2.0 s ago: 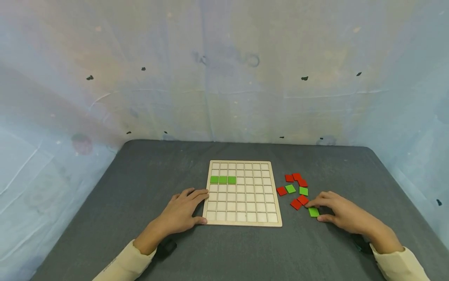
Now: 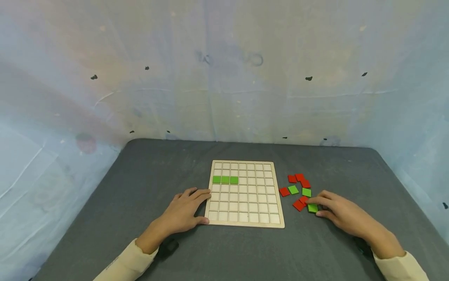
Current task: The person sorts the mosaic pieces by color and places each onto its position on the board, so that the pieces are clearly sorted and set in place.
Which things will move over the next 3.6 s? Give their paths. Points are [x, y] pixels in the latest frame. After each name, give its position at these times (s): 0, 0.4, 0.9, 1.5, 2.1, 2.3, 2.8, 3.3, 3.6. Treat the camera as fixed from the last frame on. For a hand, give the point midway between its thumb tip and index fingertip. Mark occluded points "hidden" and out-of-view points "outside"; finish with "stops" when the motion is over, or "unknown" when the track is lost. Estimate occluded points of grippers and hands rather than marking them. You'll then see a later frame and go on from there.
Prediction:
green square tile: [313, 208] [307, 208] [301, 208] [291, 206] [283, 206] [282, 207] [277, 204] [269, 201] hidden
right hand: [309, 211] [303, 211] [297, 211] [287, 209] [280, 209] [279, 210] [273, 207] [265, 204] unknown

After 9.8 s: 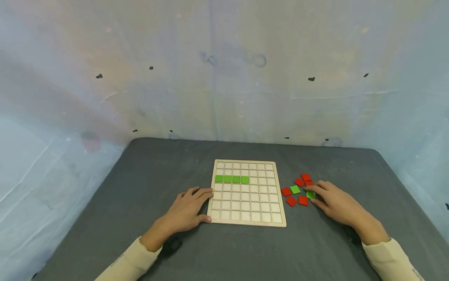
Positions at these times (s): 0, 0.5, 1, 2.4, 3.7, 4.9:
green square tile: [311, 194] [311, 194] [311, 195] [310, 192] [287, 185] hidden
right hand: [305, 197] [305, 196] [307, 198] [306, 194] [283, 186] unknown

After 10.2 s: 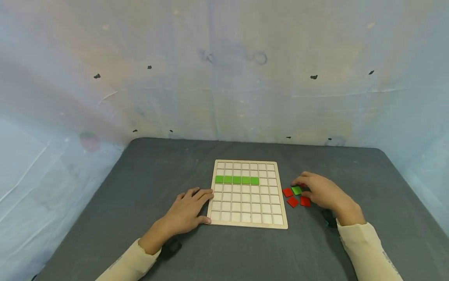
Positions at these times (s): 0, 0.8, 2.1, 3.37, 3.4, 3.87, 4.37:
green square tile: [297, 190] [296, 189] [294, 181] [279, 179] [278, 179] [270, 180] [265, 181]
right hand: [294, 192] [293, 191] [292, 184] [276, 181] [275, 181] [266, 182] [262, 183]

